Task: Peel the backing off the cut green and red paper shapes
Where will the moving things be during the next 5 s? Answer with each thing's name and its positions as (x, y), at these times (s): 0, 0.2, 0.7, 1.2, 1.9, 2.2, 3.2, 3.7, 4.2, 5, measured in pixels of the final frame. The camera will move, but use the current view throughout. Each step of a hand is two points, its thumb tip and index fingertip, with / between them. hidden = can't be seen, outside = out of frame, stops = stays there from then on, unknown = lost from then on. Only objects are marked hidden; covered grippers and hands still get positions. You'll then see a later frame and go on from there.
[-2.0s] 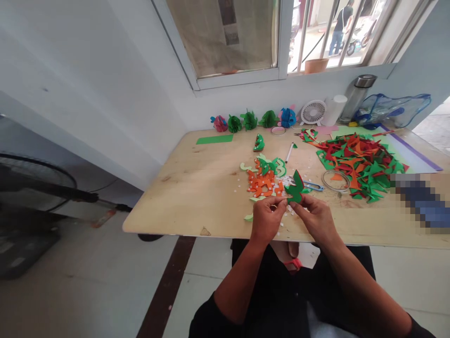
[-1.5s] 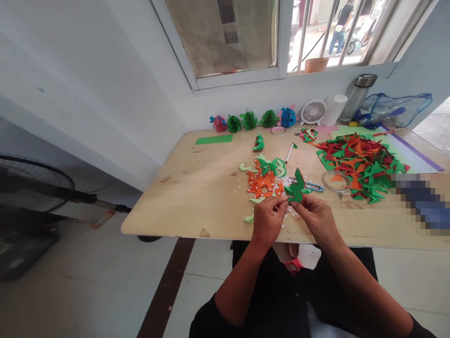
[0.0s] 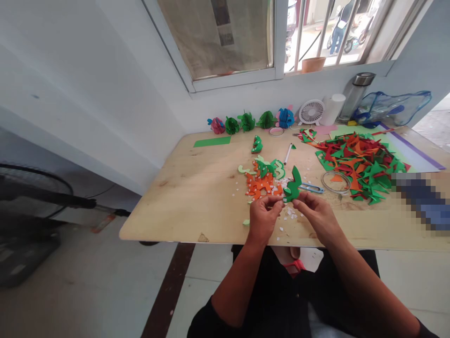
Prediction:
green and red layered paper shape: (292, 187) (293, 185) (299, 185) (297, 186) (287, 187) (284, 186) (287, 189) (291, 189) (293, 195) (308, 194)
left hand: (284, 203)/(285, 201) (282, 202)/(284, 198) (283, 202)/(289, 200) (282, 202)/(288, 202) (280, 204)/(282, 205) (278, 207)/(283, 206) (283, 207)/(280, 206) (282, 204)/(281, 201) (286, 208)/(285, 207) (260, 174)/(261, 174)
right hand: (294, 201)/(293, 201) (295, 201)/(295, 204) (289, 202)/(290, 207) (288, 203)/(288, 206) (284, 207)/(283, 208) (285, 207)/(284, 208) (301, 204)/(294, 208) (293, 198)/(291, 198) (296, 208)/(293, 205) (308, 203)/(306, 205)

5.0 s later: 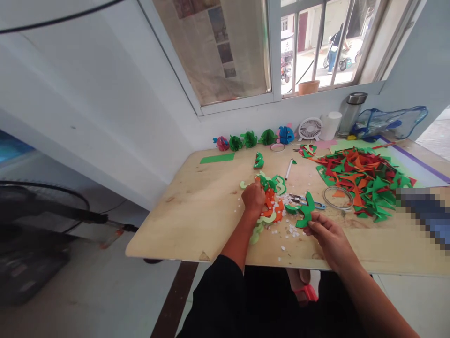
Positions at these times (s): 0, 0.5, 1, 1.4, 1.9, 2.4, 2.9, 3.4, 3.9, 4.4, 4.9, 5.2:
green and red layered paper shape: (307, 210) (298, 211) (293, 225) (299, 216) (295, 226) (300, 219) (299, 216) (298, 215) (294, 216) (294, 215) (293, 226) (292, 227)
green paper cutout with white tape squares: (264, 182) (283, 216) (279, 220) (280, 218) (276, 231) (277, 235) (283, 233) (270, 234) (282, 238) (286, 234) stops
left hand: (261, 189)/(263, 189) (279, 232)/(284, 224) (277, 242)/(284, 235) (276, 237)/(277, 241) (280, 235)/(283, 228) (280, 233)/(283, 227) (280, 225)/(279, 219) (274, 219)/(269, 215) (287, 216)/(281, 214) (285, 213)/(279, 212) (280, 212)/(275, 212) (278, 220)/(274, 219)
right hand: (307, 220)/(306, 221) (297, 225)/(293, 222) (294, 240)/(286, 234) (296, 232)/(293, 224) (297, 243)/(289, 233) (300, 238)/(296, 228) (299, 232)/(295, 224) (298, 227)/(299, 227) (296, 229)/(294, 227) (299, 233)/(296, 220) (303, 236)/(293, 228) (304, 230)/(300, 216)

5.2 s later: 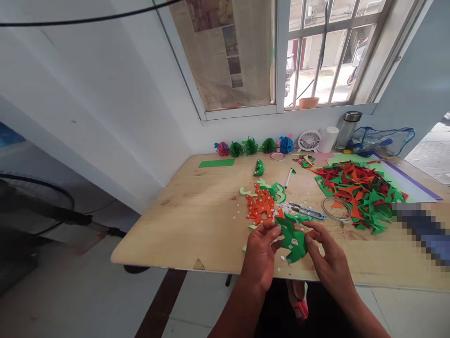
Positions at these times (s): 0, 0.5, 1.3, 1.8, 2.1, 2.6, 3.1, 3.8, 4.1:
green and red layered paper shape: (294, 235) (294, 241) (295, 237) (292, 242) (293, 240) (294, 234) (297, 223) stops
green paper cutout with white tape squares: (293, 243) (295, 251) (287, 248) (293, 248) (295, 247) (296, 241) (302, 234) (301, 228) (302, 229)
left hand: (282, 227)/(277, 226) (285, 227)/(281, 227) (274, 226)/(273, 225) (281, 225)/(280, 224) (283, 224)/(280, 223) (284, 220)/(280, 219) (295, 230)/(292, 223) (297, 222)/(293, 220) (295, 221)/(294, 220)
right hand: (306, 239)/(302, 224) (306, 246)/(297, 246) (308, 247)/(301, 247) (303, 255)/(299, 256) (303, 251)/(300, 254) (304, 243)/(303, 249) (310, 236)/(307, 245) (308, 233)/(305, 239) (309, 232)/(306, 238)

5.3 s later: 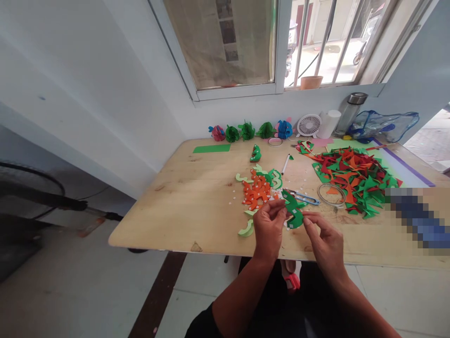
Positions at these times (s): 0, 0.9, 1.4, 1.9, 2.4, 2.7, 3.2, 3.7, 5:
green and red layered paper shape: (292, 206) (295, 214) (296, 213) (295, 215) (288, 220) (286, 223) (285, 219) (289, 233) (285, 256)
green paper cutout with white tape squares: (295, 213) (296, 221) (297, 222) (296, 225) (288, 231) (286, 236) (285, 231) (289, 246) (284, 264)
left hand: (289, 208)/(286, 202) (292, 218)/(291, 201) (290, 218)/(291, 206) (290, 219)/(284, 206) (285, 226)/(281, 213) (283, 230)/(277, 216) (281, 227)/(278, 217) (282, 236)/(280, 231) (274, 266)/(280, 265)
right hand: (305, 219)/(300, 221) (300, 203)/(293, 202) (299, 201)/(293, 210) (296, 203)/(293, 215) (292, 207)/(284, 213) (285, 227)/(280, 221) (283, 224)/(282, 222) (287, 236)/(283, 236) (287, 264)/(286, 269)

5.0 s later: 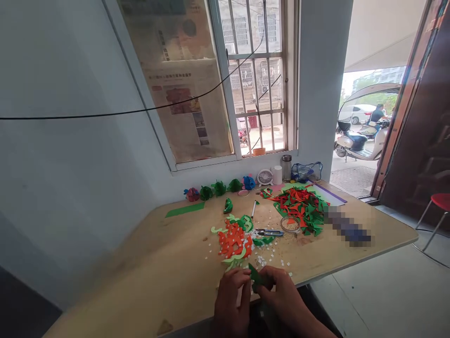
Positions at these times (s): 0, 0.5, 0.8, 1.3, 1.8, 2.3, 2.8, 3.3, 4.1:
green paper cutout with white tape squares: (256, 284) (258, 298) (257, 293) (258, 290) (258, 291) (255, 293) (254, 295) (255, 289) (255, 288)
left hand: (246, 284)/(250, 281) (244, 278)/(243, 275) (245, 273)/(245, 273) (245, 273)/(246, 274) (251, 291)/(254, 288) (242, 275)/(242, 276) (243, 276)/(241, 275) (242, 274)/(243, 272) (247, 280)/(252, 279)
right hand: (260, 289)/(260, 292) (254, 288)/(255, 293) (255, 285)/(256, 290) (255, 282)/(257, 290) (256, 285)/(256, 291) (251, 288)/(253, 295) (252, 289)/(252, 296) (254, 281)/(253, 287) (254, 279)/(253, 286)

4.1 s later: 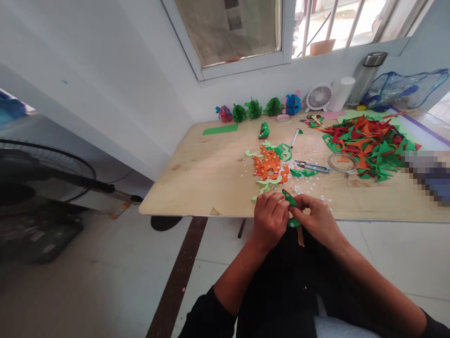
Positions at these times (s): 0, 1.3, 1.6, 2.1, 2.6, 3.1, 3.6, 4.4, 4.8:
green and red layered paper shape: (290, 201) (287, 204) (286, 200) (284, 197) (284, 195) (284, 199) (280, 198) (278, 193) (277, 191)
green paper cutout with white tape squares: (292, 215) (289, 216) (288, 212) (287, 208) (287, 207) (286, 211) (284, 211) (282, 205) (281, 202)
left hand: (286, 207)/(291, 207) (279, 213)/(285, 212) (277, 202)/(276, 201) (278, 193)/(276, 192) (275, 196)/(278, 194) (277, 201)/(281, 199) (273, 195)/(271, 195) (272, 189)/(269, 188) (271, 185)/(268, 184)
right hand: (292, 208)/(290, 212) (286, 210)/(285, 213) (286, 206)/(284, 208) (285, 204)/(284, 207) (283, 202)/(284, 205) (283, 204)/(284, 209) (280, 205)/(280, 209) (279, 200)/(278, 204) (279, 197)/(277, 200)

